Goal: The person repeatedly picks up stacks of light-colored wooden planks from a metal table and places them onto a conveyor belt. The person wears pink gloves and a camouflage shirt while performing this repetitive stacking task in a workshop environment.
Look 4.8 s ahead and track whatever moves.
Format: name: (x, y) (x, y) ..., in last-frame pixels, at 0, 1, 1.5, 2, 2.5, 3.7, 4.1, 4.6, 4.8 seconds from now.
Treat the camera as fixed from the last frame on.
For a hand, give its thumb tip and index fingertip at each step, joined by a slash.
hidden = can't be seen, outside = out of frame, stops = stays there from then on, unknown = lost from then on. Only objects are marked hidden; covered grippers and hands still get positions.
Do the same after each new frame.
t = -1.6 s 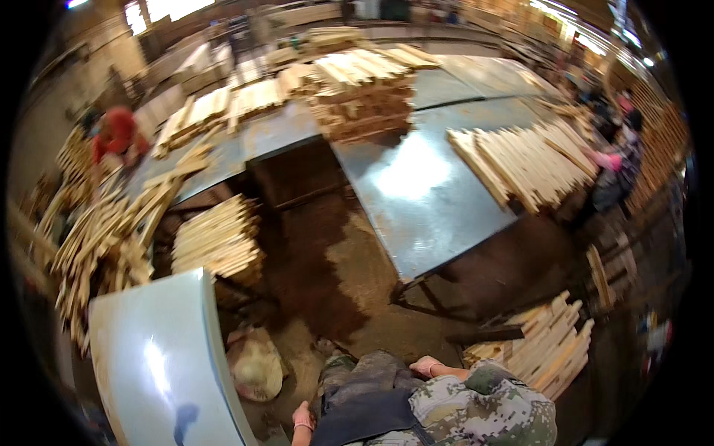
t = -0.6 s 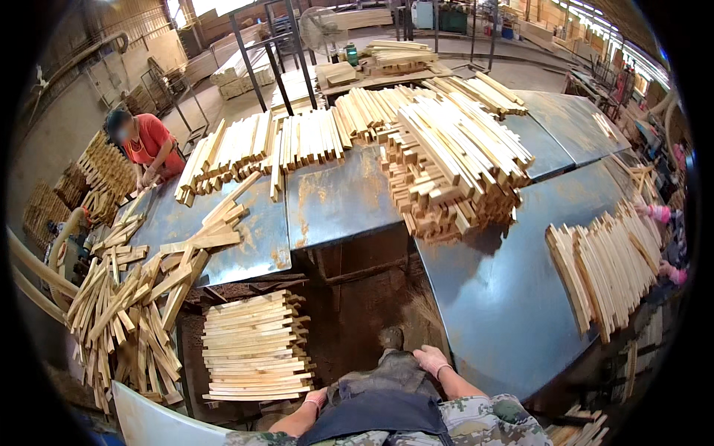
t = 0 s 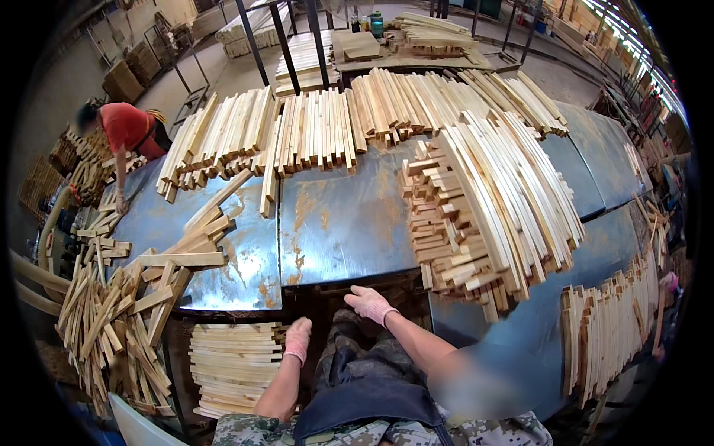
bundle of light wooden planks: (315, 132) (312, 127) (315, 126) (314, 131) (322, 195) (324, 219) (290, 261) (225, 408) outside
left hand: (306, 323)/(308, 326) (278, 206)/(266, 191) (280, 189)/(269, 180) (281, 194)/(273, 186) (284, 287)/(272, 272) (294, 235)/(284, 238) (274, 303)/(258, 301) outside outside
right hand: (346, 296)/(351, 291) (366, 155)/(373, 154) (367, 164)/(370, 155) (352, 153)/(365, 157) (371, 236)/(380, 237) (379, 217)/(393, 230) (347, 225)/(359, 236) (235, 320)/(259, 319) (205, 391)/(229, 381)

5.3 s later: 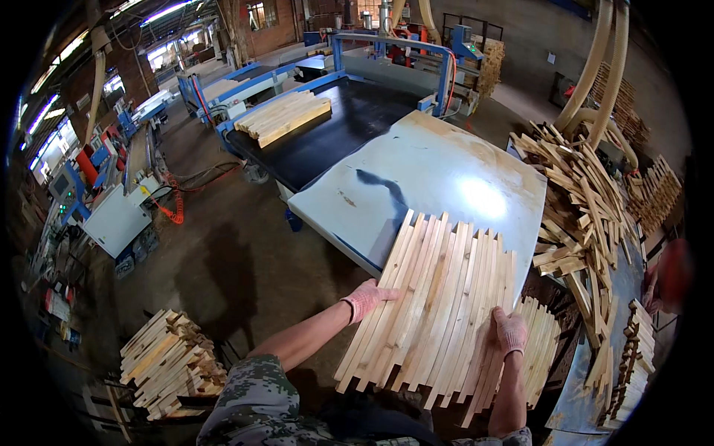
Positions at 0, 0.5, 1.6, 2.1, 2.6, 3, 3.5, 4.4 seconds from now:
bundle of light wooden planks: (435, 308) (437, 252) (333, 140) (323, 136) (323, 136) (323, 136) (323, 136) hidden
left hand: (404, 293)/(394, 286) (416, 224)/(399, 211) (313, 134)/(307, 123) (274, 121)/(267, 109) (241, 116)/(233, 105) (248, 131)/(251, 135) (253, 239)/(253, 246) (316, 267)/(312, 268)
right hand: (499, 309)/(508, 324) (496, 262)/(503, 281) (352, 153)/(373, 152) (366, 170)/(380, 164) (366, 170)/(388, 164) (364, 163)/(385, 161) (334, 174)/(352, 168) (292, 347)/(292, 354)

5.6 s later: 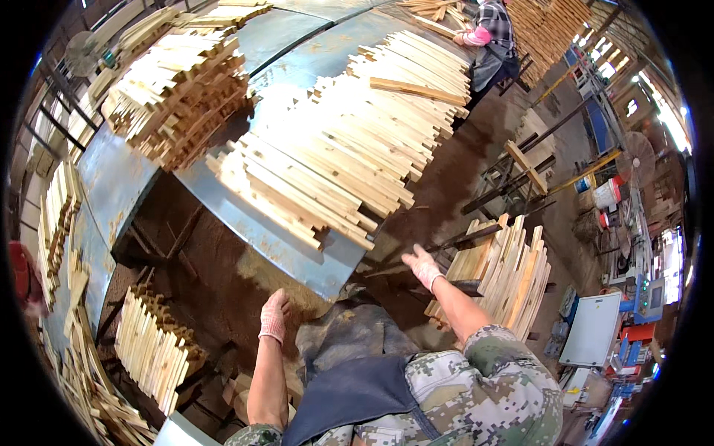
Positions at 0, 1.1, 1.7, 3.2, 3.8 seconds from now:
bundle of light wooden planks: (303, 178) (312, 178) (307, 180) (274, 233) (246, 445)
left hand: (280, 293)/(284, 294) (296, 215)/(284, 217) (272, 213)/(247, 216) (251, 275)/(237, 277) outside
right hand: (401, 255)/(414, 245) (419, 179)/(407, 194) (366, 148)/(369, 133) (328, 177)/(319, 167) (218, 431)/(201, 422)

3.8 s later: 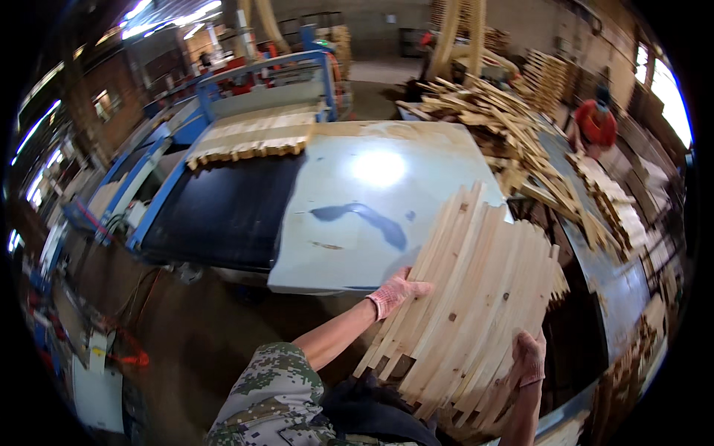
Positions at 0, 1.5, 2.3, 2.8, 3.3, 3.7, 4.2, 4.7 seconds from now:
bundle of light wooden planks: (471, 307) (354, 216) (368, 213) (376, 209) (377, 198) (380, 192) (383, 212) (374, 211)
left hand: (429, 288)/(420, 272) (319, 198)/(295, 199) (331, 203)/(312, 192) (332, 202)/(312, 190) (338, 201)/(317, 188) (342, 198)/(321, 187) (346, 200)/(326, 190) (333, 202)/(313, 191)
right hand: (523, 335)/(526, 318) (399, 199)/(407, 198) (403, 194)/(424, 185) (409, 192)/(429, 186) (407, 191)/(429, 185) (415, 191)/(428, 183) (420, 191)/(435, 187) (409, 194)/(429, 185)

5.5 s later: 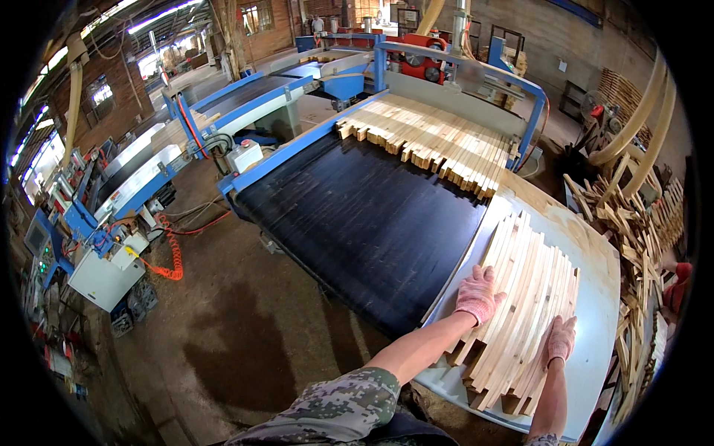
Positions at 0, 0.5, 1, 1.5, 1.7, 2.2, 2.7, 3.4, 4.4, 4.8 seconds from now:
bundle of light wooden planks: (519, 310) (518, 312) (517, 311) (516, 311) (512, 312) (514, 317) (514, 320) (450, 281) stops
left hand: (502, 294)/(487, 267) (502, 293)/(488, 266) (502, 293)/(487, 265) (504, 294)/(489, 265) (502, 293)/(487, 265) (499, 293)/(484, 267) (490, 289)/(479, 264) (507, 289)/(509, 265) outside outside

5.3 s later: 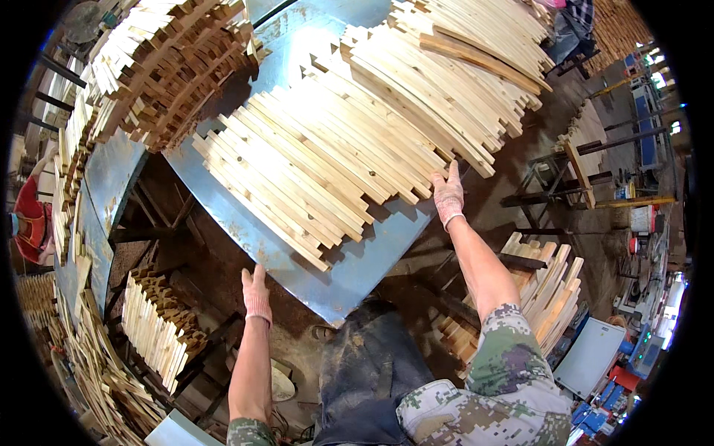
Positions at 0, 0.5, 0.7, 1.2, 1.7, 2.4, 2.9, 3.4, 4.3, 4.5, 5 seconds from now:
bundle of light wooden planks: (320, 162) (304, 176) (303, 178) (301, 216) (273, 279) (199, 414) (196, 431) (193, 427) (196, 417) outside outside
left hand: (257, 267)/(246, 270) (233, 229)/(248, 230) (227, 218)/(230, 221) (262, 262)/(265, 256) (290, 314)/(290, 302) outside/(229, 439) outside outside outside stops
right hand: (433, 174)/(454, 161) (403, 191)/(409, 173) (378, 143)/(384, 127) (370, 194)/(370, 181) (386, 232)/(380, 224) (196, 350)/(199, 335) (155, 423)/(157, 413) (146, 406)/(151, 405) (156, 425)/(155, 422) (159, 433)/(158, 430) (157, 429)/(159, 428)

